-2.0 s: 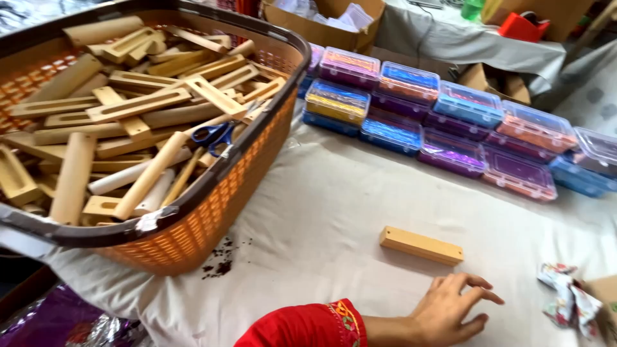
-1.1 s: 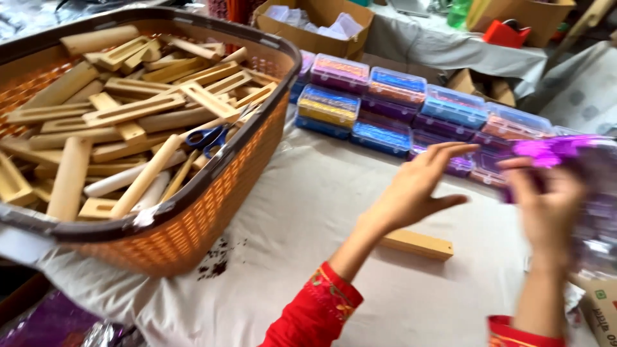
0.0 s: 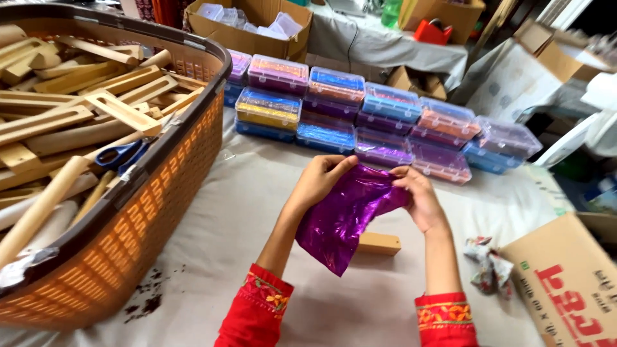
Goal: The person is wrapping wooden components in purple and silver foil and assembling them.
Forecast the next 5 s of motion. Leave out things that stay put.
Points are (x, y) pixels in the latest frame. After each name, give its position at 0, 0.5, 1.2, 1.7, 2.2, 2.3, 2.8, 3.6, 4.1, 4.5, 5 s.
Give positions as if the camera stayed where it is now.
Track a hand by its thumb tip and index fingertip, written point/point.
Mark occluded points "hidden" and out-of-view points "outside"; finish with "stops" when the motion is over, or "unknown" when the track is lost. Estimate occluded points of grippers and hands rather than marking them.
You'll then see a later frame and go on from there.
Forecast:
purple and silver foil sheet: (347, 212) (341, 208) (379, 178) (365, 227) (361, 269) (371, 278) (358, 255) (372, 233) (347, 249) (329, 247) (314, 240)
left hand: (354, 165)/(355, 170) (331, 153)/(334, 155) (377, 155)/(363, 110) (335, 173)/(326, 150) (356, 207)/(358, 183) (356, 211)/(361, 188) (342, 186)/(342, 179) (358, 218)/(354, 171) (341, 234)/(359, 217) (322, 220)/(326, 198) (304, 228)/(315, 219)
right hand: (395, 183)/(391, 176) (390, 172)/(391, 166) (385, 167)/(386, 128) (423, 122)/(420, 109) (360, 197)/(374, 150) (359, 212)/(372, 168) (392, 192)/(392, 186) (390, 180)/(393, 177) (360, 184)/(365, 184) (344, 182)/(349, 176) (369, 255)/(366, 229)

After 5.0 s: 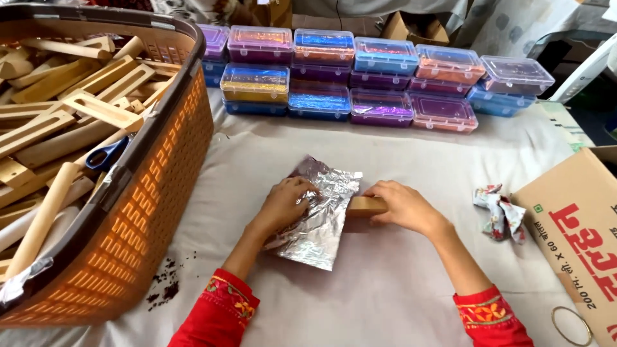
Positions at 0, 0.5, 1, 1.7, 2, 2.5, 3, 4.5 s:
wooden block with end holes: (362, 206) (406, 177) (353, 225) (351, 228) (353, 224) (352, 218) stops
purple and silver foil sheet: (316, 212) (338, 196) (351, 187) (379, 193) (376, 200) (368, 190) stops
left hand: (305, 202)/(315, 192) (344, 213)/(342, 188) (356, 200)/(350, 181) (364, 204)/(356, 200) (345, 232)/(347, 214) (339, 224)/(347, 208) stops
right hand: (373, 220)/(368, 195) (408, 195)/(413, 174) (363, 236)/(360, 212) (364, 237)/(363, 214) (367, 231)/(366, 219) (361, 230)/(357, 202) (359, 229)/(358, 198) (361, 225)/(358, 203)

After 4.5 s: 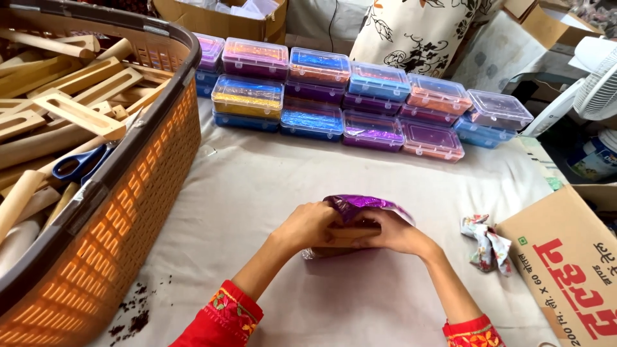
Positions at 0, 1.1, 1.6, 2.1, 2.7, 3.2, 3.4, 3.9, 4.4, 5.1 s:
left hand: (330, 241)/(339, 224) (328, 242)/(333, 226) (330, 242)/(329, 227) (345, 243)/(338, 232) (324, 249)/(329, 230) (332, 242)/(338, 224) (333, 233)/(335, 223) (334, 225)/(331, 226) (341, 234)/(336, 232) (331, 242)/(331, 231)
right hand: (355, 247)/(352, 223) (360, 240)/(359, 226) (363, 243)/(362, 227) (364, 249)/(361, 225) (363, 247)/(360, 232) (360, 243)/(357, 223) (362, 237)/(360, 226) (364, 228)/(360, 225) (365, 225)/(359, 218) (366, 241)/(356, 219)

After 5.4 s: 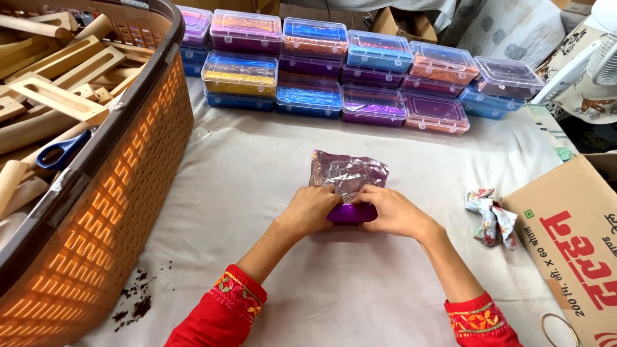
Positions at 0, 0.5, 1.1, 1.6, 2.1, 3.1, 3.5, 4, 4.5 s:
purple and silver foil sheet: (348, 188) (345, 204) (349, 197) (347, 198) (344, 209) (342, 207) (342, 212) (352, 208) (352, 208)
left hand: (328, 223)/(335, 207) (330, 234)/(330, 202) (337, 223)/(331, 203) (339, 215)/(324, 211) (333, 198)/(330, 149) (328, 208)/(328, 193) (333, 206)/(339, 194) (332, 212)/(326, 213) (329, 203)/(342, 201)
right hand: (362, 228)/(351, 203) (358, 234)/(353, 209) (363, 225)/(357, 205) (363, 216)/(361, 201) (361, 229)/(363, 207) (361, 218)/(363, 154) (364, 215)/(359, 200) (378, 205)/(360, 192) (365, 207)/(365, 197)

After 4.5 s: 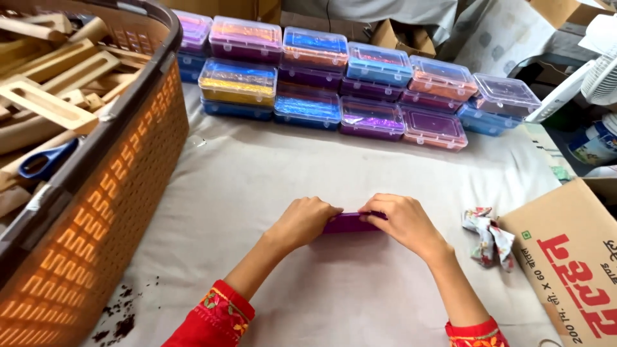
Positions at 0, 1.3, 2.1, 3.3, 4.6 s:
wooden block with end holes: (349, 224) (354, 225) (293, 161) (281, 170) (281, 170)
purple and silver foil sheet: (349, 224) (354, 225) (295, 160) (281, 170) (281, 170)
crumpled floral cloth: (489, 238) (489, 238) (489, 238) (489, 238) (403, 194)
left hand: (326, 216)/(339, 214) (335, 222)/(325, 222) (291, 180)/(274, 177) (325, 202)/(318, 180) (13, 102)/outside
right hand: (363, 221)/(363, 211) (360, 218)/(358, 214) (406, 261)/(361, 247) unknown

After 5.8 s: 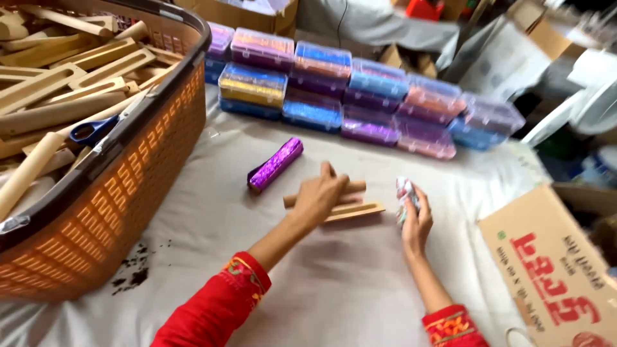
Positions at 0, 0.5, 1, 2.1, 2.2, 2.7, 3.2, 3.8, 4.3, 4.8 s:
crumpled floral cloth: (406, 199) (375, 198) (344, 214) (364, 200) (370, 198) (357, 209) (338, 213) (357, 200) (374, 207) (360, 207)
rounded wooden piece with end holes: (325, 194) (306, 185) stops
left hand: (348, 197)/(343, 183) (333, 227)/(328, 186) (330, 227)/(319, 186) (331, 228)/(318, 185) (331, 228)/(319, 185) (332, 229)/(321, 186) (330, 227)/(326, 198) (330, 219)/(329, 203) (335, 237)/(326, 218) (334, 233)/(322, 219)
right hand: (408, 199)/(411, 185) (378, 209)/(373, 190) (360, 227)/(351, 212) (365, 222)/(353, 201) (369, 220)/(360, 198) (368, 225)/(359, 210) (352, 230)/(344, 216) (361, 224)/(348, 204) (370, 223)/(362, 204) (365, 222)/(358, 210)

